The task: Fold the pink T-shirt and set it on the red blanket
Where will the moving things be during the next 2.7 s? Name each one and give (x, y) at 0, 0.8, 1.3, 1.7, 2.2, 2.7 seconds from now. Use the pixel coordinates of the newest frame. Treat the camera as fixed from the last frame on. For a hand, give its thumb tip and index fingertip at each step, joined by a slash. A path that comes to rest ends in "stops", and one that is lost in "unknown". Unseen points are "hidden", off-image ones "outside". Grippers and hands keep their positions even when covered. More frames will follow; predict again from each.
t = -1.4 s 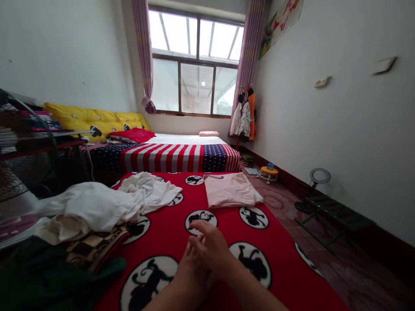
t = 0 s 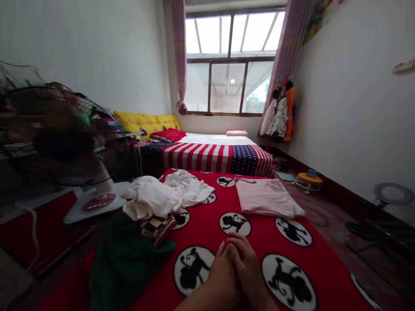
white T-shirt with blue print: (154, 194) (154, 195) (158, 179) (203, 221) (224, 224) (276, 239)
left hand: (247, 280)/(251, 253) (156, 195)/(154, 195) (149, 155)/(149, 155) outside/(247, 294) (233, 292)/(246, 284) (204, 239)/(199, 220)
right hand: (231, 244)/(225, 243) (225, 247)/(224, 255) (225, 247)/(223, 256) (243, 238)/(232, 232) (263, 226)/(255, 223) (322, 221)/(314, 220)

